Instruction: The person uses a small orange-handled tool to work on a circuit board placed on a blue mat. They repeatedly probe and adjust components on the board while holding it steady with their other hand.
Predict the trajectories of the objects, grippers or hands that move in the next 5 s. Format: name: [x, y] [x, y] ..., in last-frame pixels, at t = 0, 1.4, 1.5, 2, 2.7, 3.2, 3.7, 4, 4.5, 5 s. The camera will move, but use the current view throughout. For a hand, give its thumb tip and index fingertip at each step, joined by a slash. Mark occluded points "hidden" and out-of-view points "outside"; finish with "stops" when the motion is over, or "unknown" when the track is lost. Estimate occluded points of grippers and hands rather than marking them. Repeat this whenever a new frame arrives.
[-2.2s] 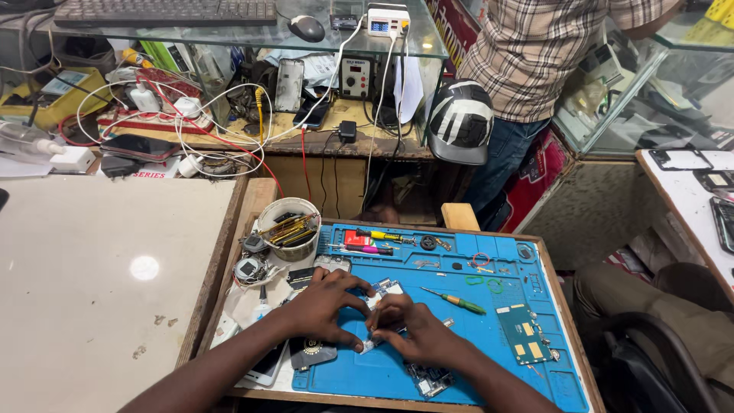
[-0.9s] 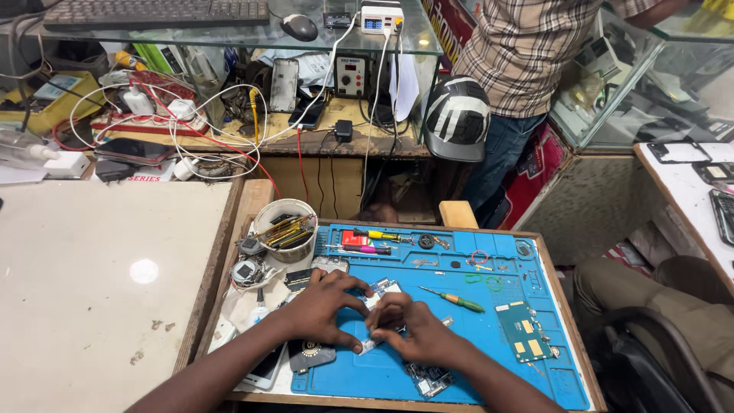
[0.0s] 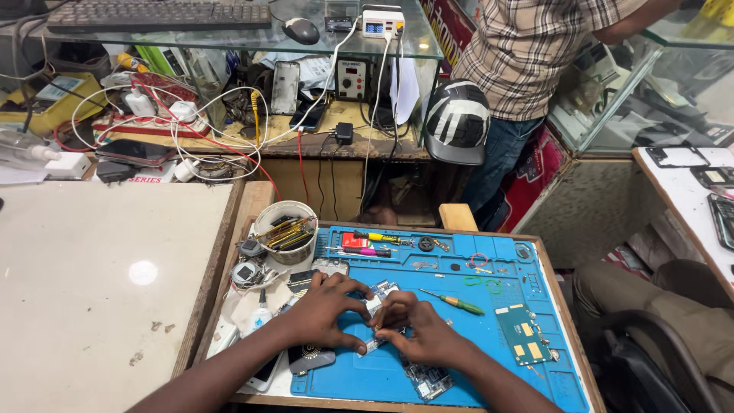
small orange-handled screwdriver: hidden [396, 296] [401, 294] [411, 290] [400, 291] [394, 288] [406, 289] [407, 284] [406, 277] [410, 273]
left hand: [360, 358]/[362, 326] [354, 359]/[374, 313] [358, 361]/[374, 313] [351, 341]/[374, 309] [342, 311]/[366, 299] [342, 308]/[367, 298] [356, 358]/[375, 312] [360, 357]/[380, 314] [355, 355]/[378, 311] [354, 358]/[378, 312]
right hand: [378, 335]/[381, 301] [397, 318]/[395, 279] [402, 315]/[400, 274] [407, 314]/[408, 270] [404, 323]/[389, 269] [399, 318]/[387, 266] [411, 314]/[399, 263] [409, 309]/[402, 259] [404, 305]/[404, 254] [406, 303]/[410, 252]

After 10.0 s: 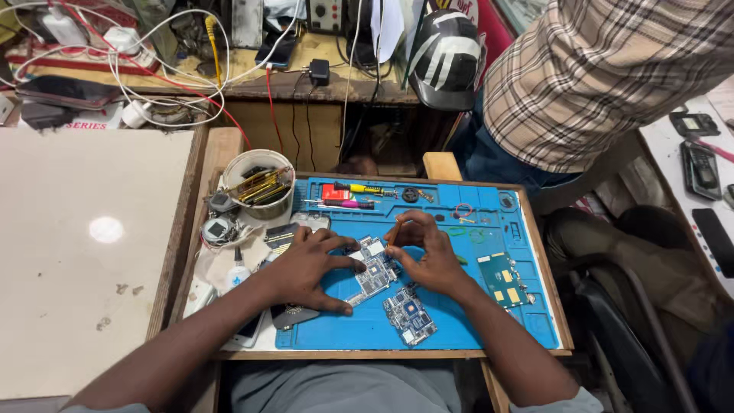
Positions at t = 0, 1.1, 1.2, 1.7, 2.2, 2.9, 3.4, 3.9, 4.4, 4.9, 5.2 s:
right hand: [390, 250]/[401, 217] [392, 250]/[403, 225] [391, 251]/[403, 224] [388, 252]/[394, 224] stops

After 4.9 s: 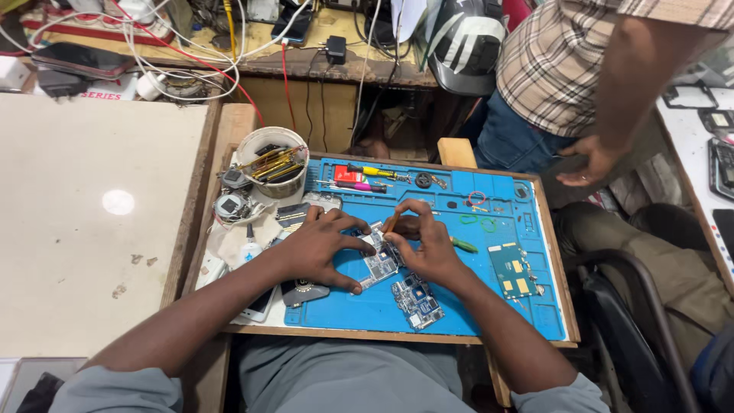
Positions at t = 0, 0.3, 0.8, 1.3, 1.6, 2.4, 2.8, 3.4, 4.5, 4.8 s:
right hand: [392, 234]/[403, 205] [392, 234]/[401, 207] [390, 237]/[399, 210] [391, 236]/[398, 208] [382, 248]/[382, 212] [391, 244]/[397, 208] [394, 246]/[398, 204] stops

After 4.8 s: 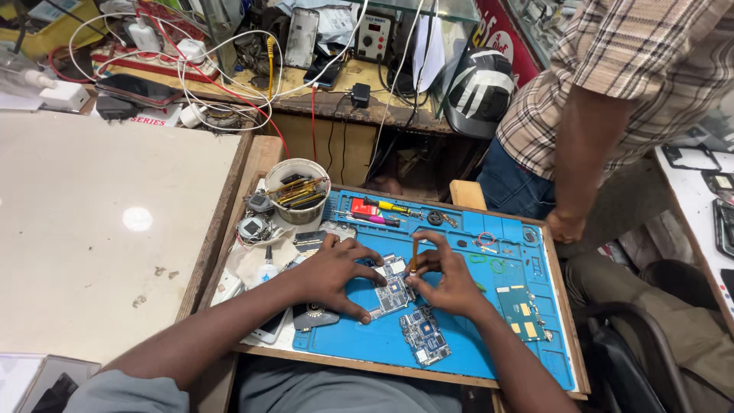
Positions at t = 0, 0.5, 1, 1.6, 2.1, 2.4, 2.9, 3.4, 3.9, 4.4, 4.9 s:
left hand: [363, 328]/[380, 287] [364, 328]/[379, 286] [363, 329]/[379, 287] [362, 327]/[379, 286] [363, 327]/[378, 286] [366, 328]/[388, 280] outside/[526, 412] [508, 367]/[554, 314] [409, 355]/[436, 344] [382, 314]/[385, 297] [382, 319]/[389, 302]

